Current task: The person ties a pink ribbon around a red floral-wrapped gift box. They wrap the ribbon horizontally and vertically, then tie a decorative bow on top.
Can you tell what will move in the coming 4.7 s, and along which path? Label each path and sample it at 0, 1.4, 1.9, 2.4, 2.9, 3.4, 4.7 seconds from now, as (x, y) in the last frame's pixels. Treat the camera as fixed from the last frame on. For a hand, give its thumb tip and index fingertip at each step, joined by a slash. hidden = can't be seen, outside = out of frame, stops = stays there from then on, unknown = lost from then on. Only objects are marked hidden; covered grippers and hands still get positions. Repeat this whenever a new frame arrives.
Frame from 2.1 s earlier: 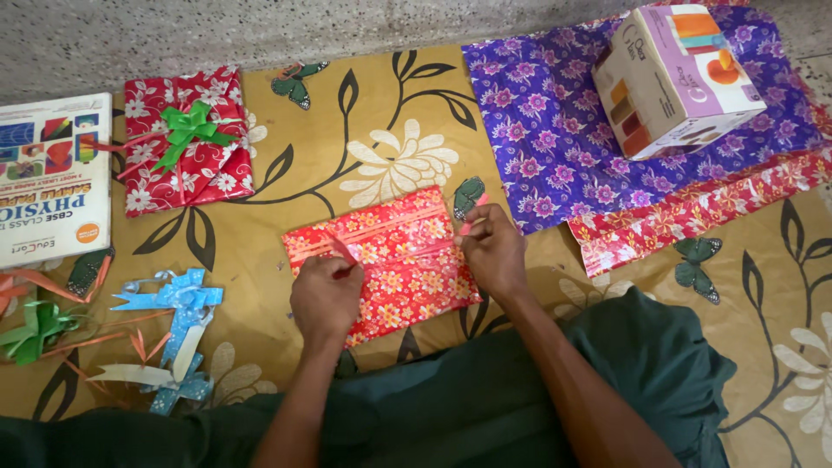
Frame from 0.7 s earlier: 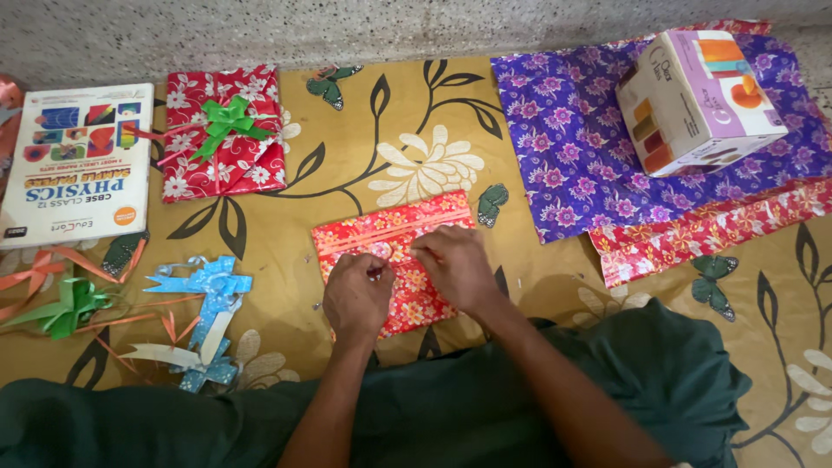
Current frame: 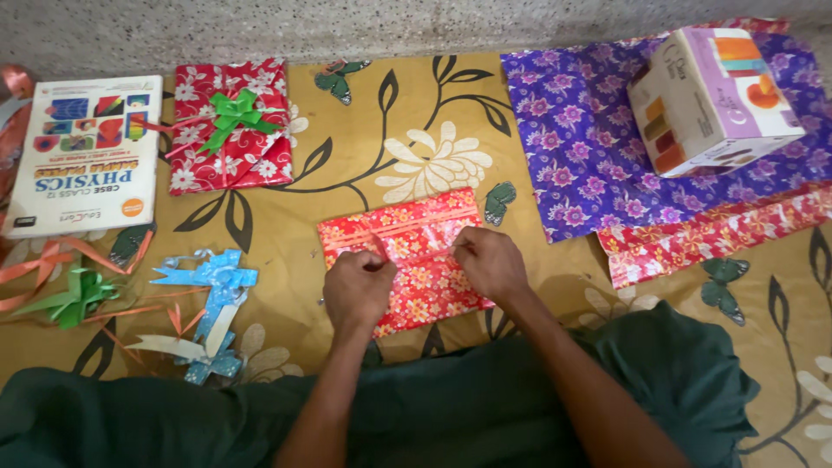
pink ribbon: (419, 257) (410, 256) (408, 235) (403, 259) (406, 252) (413, 259) (422, 265)
left hand: (392, 266)/(381, 266) (388, 266)/(380, 259) (393, 256)/(387, 251) (392, 262)/(392, 254) (411, 262)/(407, 259) (405, 251)/(405, 256) (406, 270)/(393, 269)
right hand: (456, 250)/(458, 248) (442, 251)/(441, 246) (460, 226)/(460, 213) (418, 262)/(418, 257) (418, 262)/(418, 249) (433, 279)/(432, 277) (452, 253)/(454, 253)

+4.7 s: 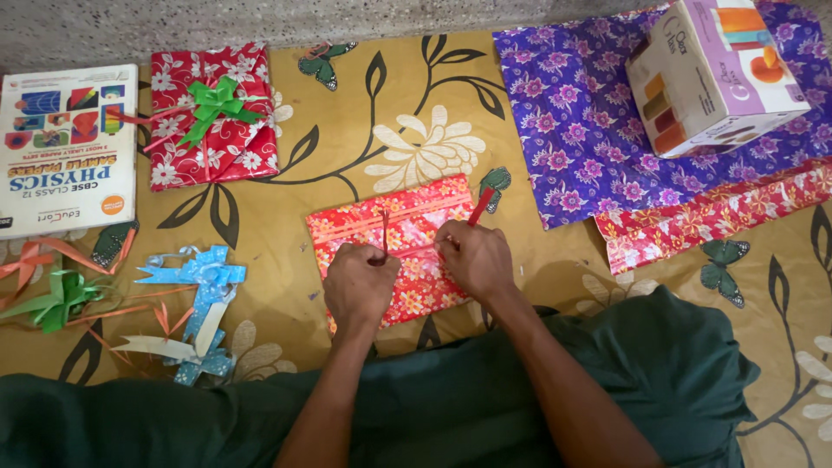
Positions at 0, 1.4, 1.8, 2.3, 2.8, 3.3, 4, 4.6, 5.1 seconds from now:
pink ribbon: (411, 254) (413, 251) (414, 251) (411, 250) (415, 249) (415, 245) (408, 253) (417, 251) (429, 248)
left hand: (394, 260)/(381, 259) (402, 234)/(399, 226) (401, 233)/(396, 227) (398, 223)/(385, 229) (397, 249)/(388, 251) (396, 247)/(383, 250) (391, 232)/(389, 230) (407, 230)/(412, 231) (414, 238)/(419, 237)
right hand: (441, 241)/(443, 241) (417, 285)/(416, 285) (417, 288)/(418, 287) (434, 291)/(434, 278) (453, 237)/(452, 239) (453, 237)/(455, 234) (434, 296)/(430, 285) (392, 317)/(392, 297) (382, 350)/(391, 347)

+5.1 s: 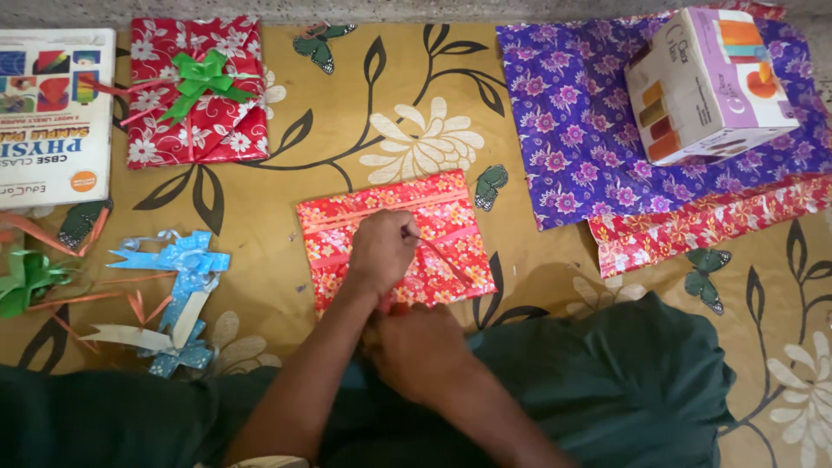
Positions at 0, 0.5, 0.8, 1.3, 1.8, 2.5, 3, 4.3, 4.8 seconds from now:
pink ribbon: (426, 246) (419, 244) (422, 247) (415, 249) (409, 251) (384, 261) (393, 252) stops
left hand: (411, 235)/(415, 234) (413, 240)/(415, 237) (420, 255)/(422, 237) (394, 254)/(396, 243) (391, 269)/(376, 266) (427, 271)/(428, 266) (429, 280)/(424, 283) (354, 257)/(359, 254) (354, 256)/(358, 254)
right hand: (376, 350)/(384, 347) (425, 249)/(425, 234) (434, 241)/(438, 239) (439, 242)/(445, 241) (436, 235)/(441, 233) (368, 252)/(371, 251) (392, 224)/(396, 222) (428, 251)/(413, 248) (425, 246)/(415, 239)

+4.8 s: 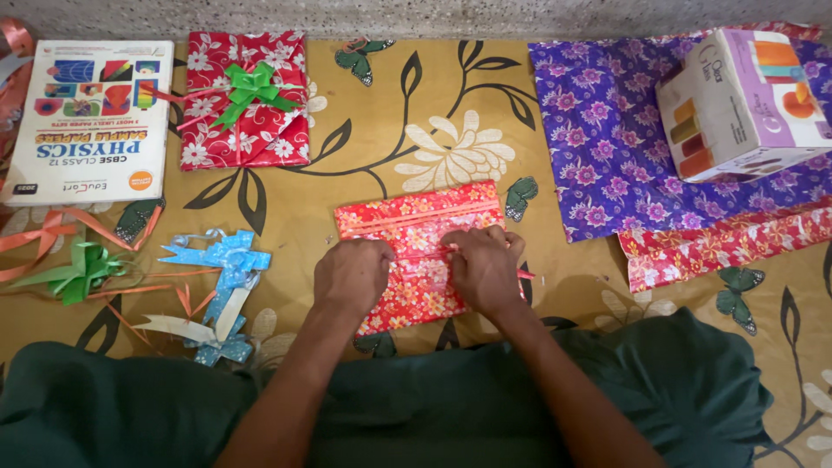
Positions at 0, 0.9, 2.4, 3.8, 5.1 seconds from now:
pink ribbon: (419, 260) (417, 257) (396, 261) (404, 260) (420, 257)
left hand: (384, 259)/(389, 258) (382, 255)/(386, 257) (342, 264)/(343, 261) (387, 215)/(394, 196) (414, 245)/(406, 249)
right hand: (454, 253)/(445, 246) (454, 251)/(452, 244) (447, 272)/(426, 263) stops

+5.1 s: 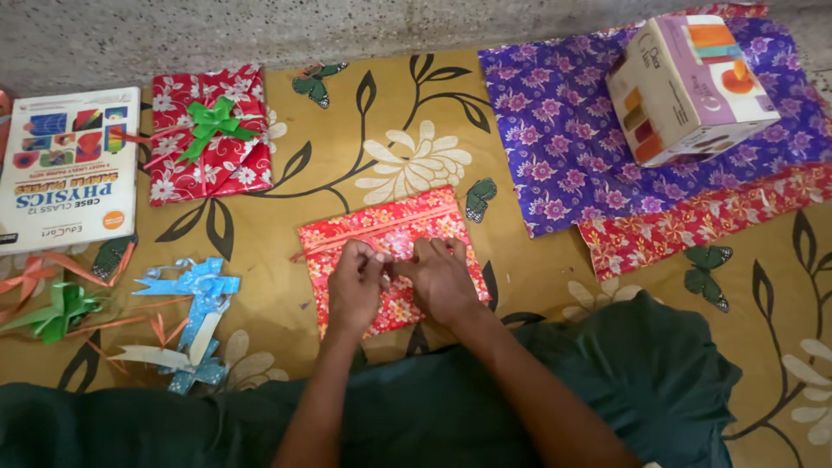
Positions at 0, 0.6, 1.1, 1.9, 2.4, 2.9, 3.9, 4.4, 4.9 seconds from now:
pink ribbon: (387, 265) (388, 259) (385, 259) (374, 239) (391, 244) (397, 248) (384, 251) stops
right hand: (411, 280)/(392, 274) (419, 268)/(415, 263) (422, 259)/(424, 259) (389, 243)/(376, 202) (410, 250)/(406, 223) (406, 247)/(402, 220) (393, 262)/(392, 251) (400, 268)/(401, 260) (399, 266)/(398, 262)

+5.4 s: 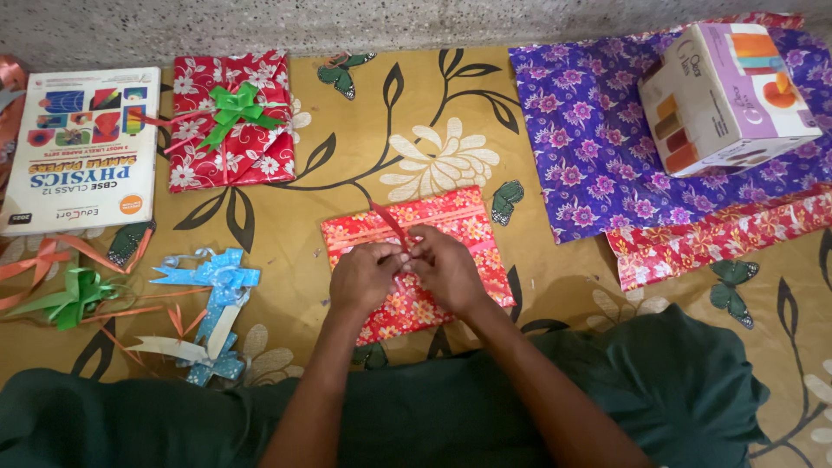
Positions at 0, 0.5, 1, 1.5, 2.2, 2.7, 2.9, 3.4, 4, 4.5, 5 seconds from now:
pink ribbon: (406, 252) (409, 254) (407, 256) (408, 262) (401, 264) (404, 264) (403, 267) (399, 267) (410, 267) (411, 269) (411, 262)
left hand: (404, 255)/(405, 258) (403, 278)/(405, 266) (396, 262)/(390, 247) (397, 272)/(403, 252) (393, 272)/(394, 265) (396, 282)/(389, 289) (407, 284)/(392, 281) (387, 270)/(389, 266) (377, 277)/(371, 251) (383, 285)/(378, 264) (352, 254)/(349, 247)
right hand: (408, 264)/(409, 232) (417, 259)/(412, 245) (409, 262)/(417, 246) (409, 266)/(418, 247) (414, 265)/(419, 247) (415, 265)/(419, 250) (414, 265)/(418, 252) (414, 263)/(419, 251) (437, 260)/(441, 245) (439, 257)/(446, 245) (483, 240)/(486, 217)

